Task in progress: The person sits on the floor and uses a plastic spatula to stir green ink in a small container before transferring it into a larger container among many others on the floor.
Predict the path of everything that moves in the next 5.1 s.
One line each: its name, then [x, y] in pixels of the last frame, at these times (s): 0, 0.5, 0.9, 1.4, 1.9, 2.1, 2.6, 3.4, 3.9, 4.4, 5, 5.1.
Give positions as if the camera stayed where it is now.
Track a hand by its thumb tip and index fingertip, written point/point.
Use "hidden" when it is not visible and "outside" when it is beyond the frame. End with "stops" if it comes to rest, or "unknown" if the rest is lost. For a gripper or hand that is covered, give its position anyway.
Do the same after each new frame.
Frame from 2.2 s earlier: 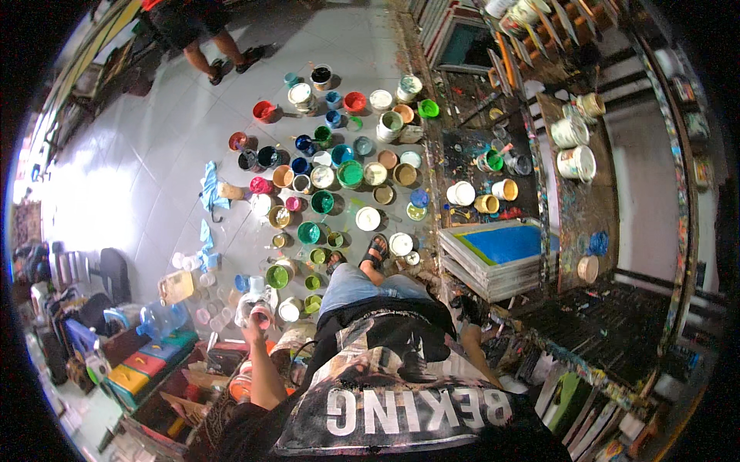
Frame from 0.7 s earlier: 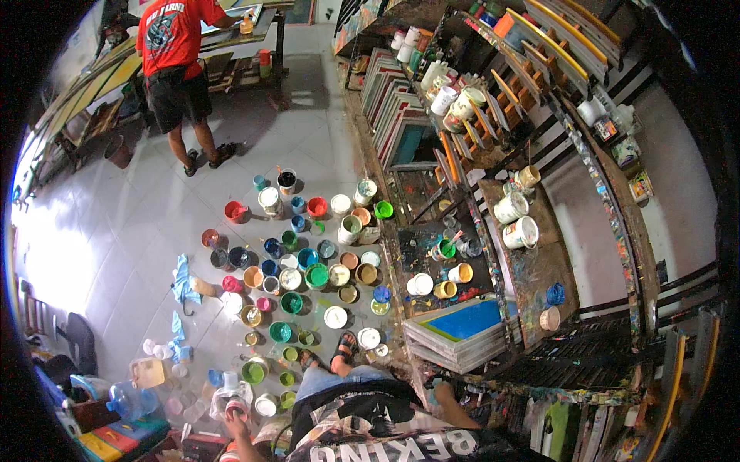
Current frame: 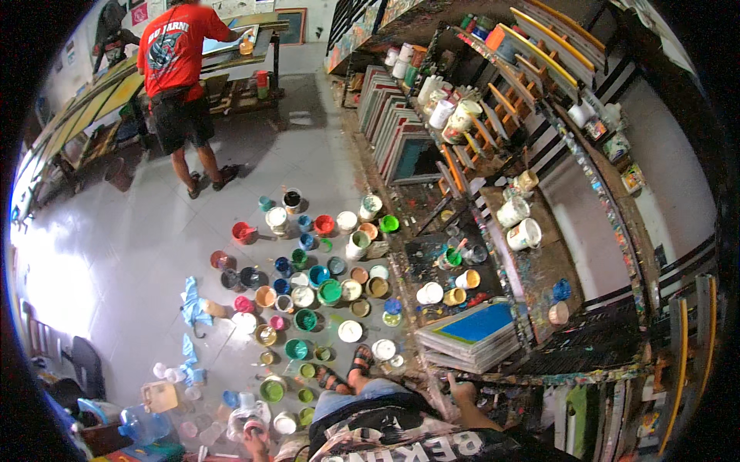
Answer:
long spatula with green ink: hidden hidden hidden hidden [370, 314] [370, 314] [357, 314] [380, 316] [384, 290] [434, 279] [442, 294] [444, 297]
light blue wiping rag: [452, 391] [441, 396] [439, 406] [450, 390] [442, 364] [435, 363] [417, 360] [392, 354] [387, 342] [426, 297] [444, 292] [445, 288]
left hand: [250, 423]/[248, 424] [236, 419]/[232, 423] [243, 419]/[239, 424] [266, 419]/[261, 422] [269, 435]/[257, 430] outside/[269, 456] [303, 444]/[297, 444] [307, 406]/[305, 405] [385, 331]/[386, 340] [410, 324]/[404, 327] [419, 338]/[406, 331] [422, 340]/[407, 334]
right hand: [450, 377]/[458, 391] [433, 399]/[436, 400] [428, 408]/[436, 408] [443, 391]/[445, 392] [429, 359]/[438, 366] [412, 364]/[420, 363] [378, 332]/[380, 325] [386, 354]/[394, 350] [377, 348]/[388, 338] [439, 296]/[429, 292] [443, 275]/[434, 295] [444, 273]/[443, 289]

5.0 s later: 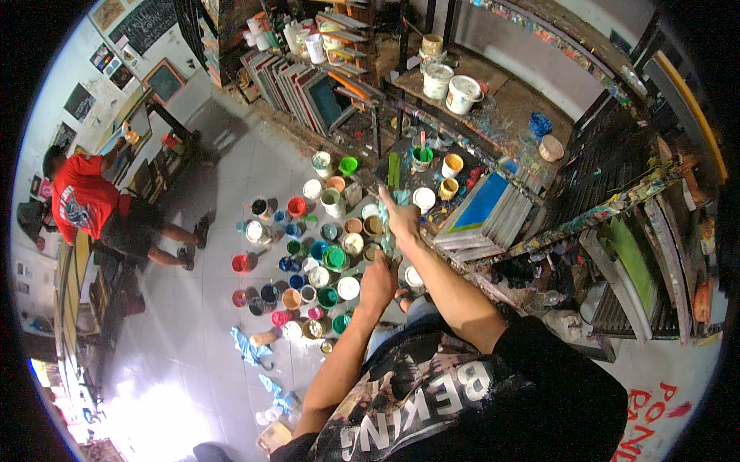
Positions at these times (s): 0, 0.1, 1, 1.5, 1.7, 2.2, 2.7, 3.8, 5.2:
long spatula with green ink: [391, 208] [394, 209] [329, 255] [344, 216] [358, 225] [368, 256] [311, 220] [323, 314] [325, 330]
light blue wiping rag: [394, 203] [397, 198] [405, 184] [360, 226] [372, 196] [407, 165] [370, 201] [429, 168] [466, 313]
left hand: [397, 262]/[382, 262] [400, 261]/[385, 264] [327, 296]/[321, 302] [355, 263]/[346, 266] [366, 263]/[358, 271] [361, 305]/[349, 309] [321, 267]/[318, 268] [325, 338]/[296, 328] [324, 354]/[305, 349]
right hand: [377, 190]/[391, 212] [382, 187]/[400, 199] [412, 158]/[391, 168] [349, 193]/[363, 199] [345, 191]/[358, 212] [405, 145]/[402, 163] [356, 186]/[346, 194] [423, 150]/[423, 168] [463, 303]/[471, 296]

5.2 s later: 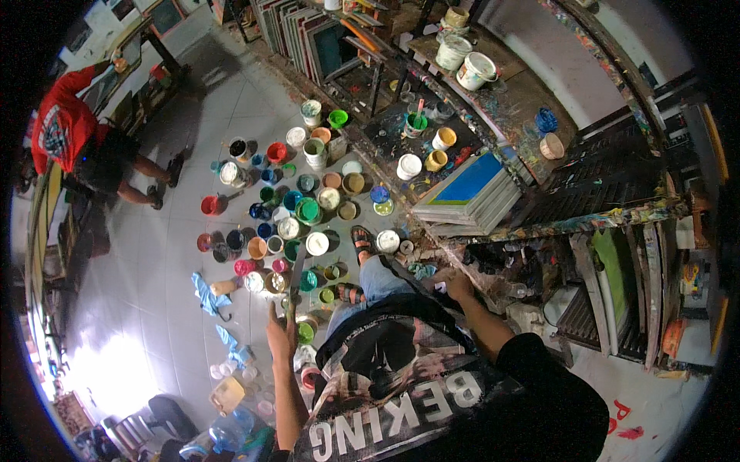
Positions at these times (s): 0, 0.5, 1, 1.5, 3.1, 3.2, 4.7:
long spatula with green ink: [295, 283] [299, 263] [286, 250] [284, 243] [262, 254] [261, 253] [288, 228]
light blue wiping rag: [438, 286] [430, 269] stops
white ink bucket with orange label: [475, 70] [475, 70] [478, 48] [481, 51] [427, 24] stops
left hand: [291, 309]/[271, 302] [295, 288]/[278, 285] [283, 278]/[266, 274] [281, 264]/[265, 265] [258, 275]/[241, 273] [257, 276]/[240, 272] [280, 248]/[267, 243]
right hand: [441, 277]/[450, 271] [478, 132]/[481, 127] [486, 82]/[495, 69] [485, 82]/[492, 71] [464, 59]/[468, 57] [464, 60]/[468, 58] [444, 125]/[442, 132]

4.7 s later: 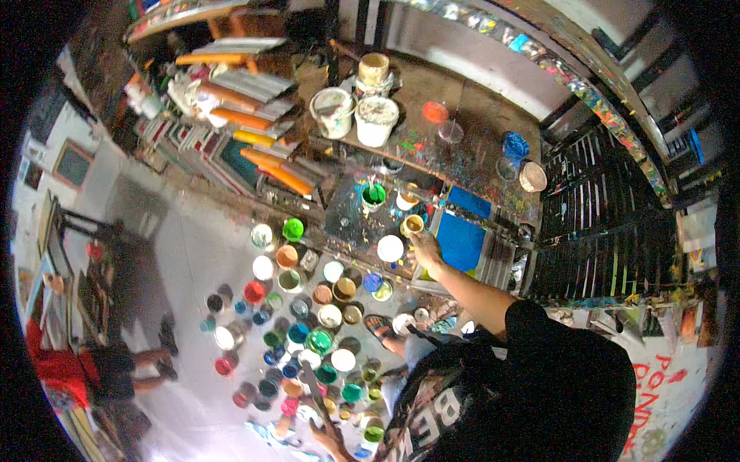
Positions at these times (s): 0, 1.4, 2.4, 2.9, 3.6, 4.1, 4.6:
long spatula with green ink: [316, 396] [375, 454] [379, 461] [350, 440] [412, 340] [433, 332] [450, 325]
left hand: [322, 419]/[306, 416] outside outside [364, 456]/[350, 456] [355, 440]/[334, 439] outside/[383, 461] outside
right hand: [408, 231]/[407, 236] [452, 317]/[456, 309] [455, 345]/[461, 336] [420, 373]/[425, 373] [425, 359]/[426, 349] [482, 352]/[499, 344] [459, 343]/[470, 331]

